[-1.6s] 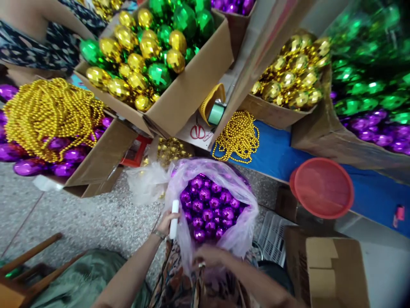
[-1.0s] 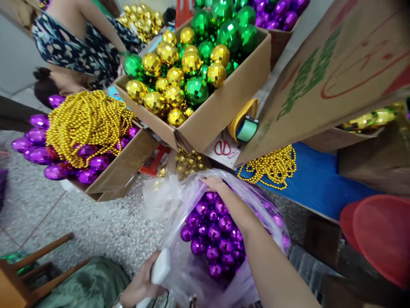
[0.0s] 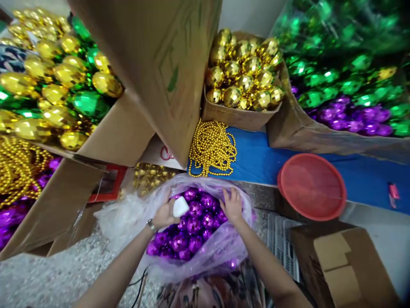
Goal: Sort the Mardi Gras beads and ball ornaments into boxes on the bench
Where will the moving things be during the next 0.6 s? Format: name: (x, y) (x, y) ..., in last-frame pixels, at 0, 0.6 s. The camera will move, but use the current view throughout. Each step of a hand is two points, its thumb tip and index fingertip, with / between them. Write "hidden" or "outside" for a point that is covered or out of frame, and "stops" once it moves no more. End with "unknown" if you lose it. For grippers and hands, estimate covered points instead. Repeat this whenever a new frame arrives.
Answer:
white power bank with cable: (180, 207) (167, 199)
clear plastic bag of purple balls: (192, 227) (196, 234)
left hand: (178, 220)/(177, 206) (169, 211)/(167, 198)
right hand: (221, 200)/(223, 190) (234, 195)/(232, 195)

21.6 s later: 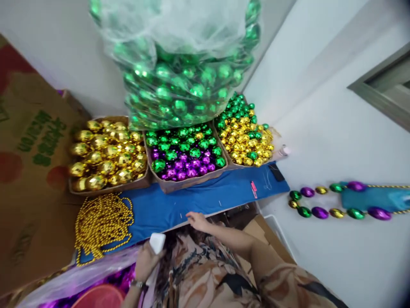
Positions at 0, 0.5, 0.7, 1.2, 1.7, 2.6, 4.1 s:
right hand: (189, 219)/(185, 217) (220, 211)/(214, 211) (217, 215)/(208, 214) (214, 180)/(209, 178) (213, 172)/(211, 174) (211, 170)/(211, 172) (215, 178)/(211, 178)

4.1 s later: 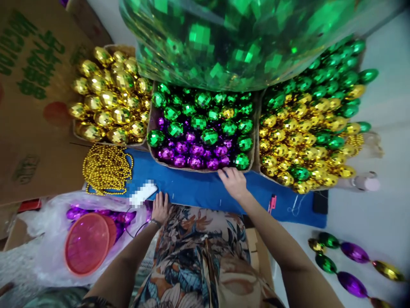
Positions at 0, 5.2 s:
empty open cardboard box: (256, 255) (279, 294)
left hand: (171, 205)/(165, 194) (225, 223)/(224, 220)
right hand: (222, 178)/(217, 174) (239, 265)/(236, 267)

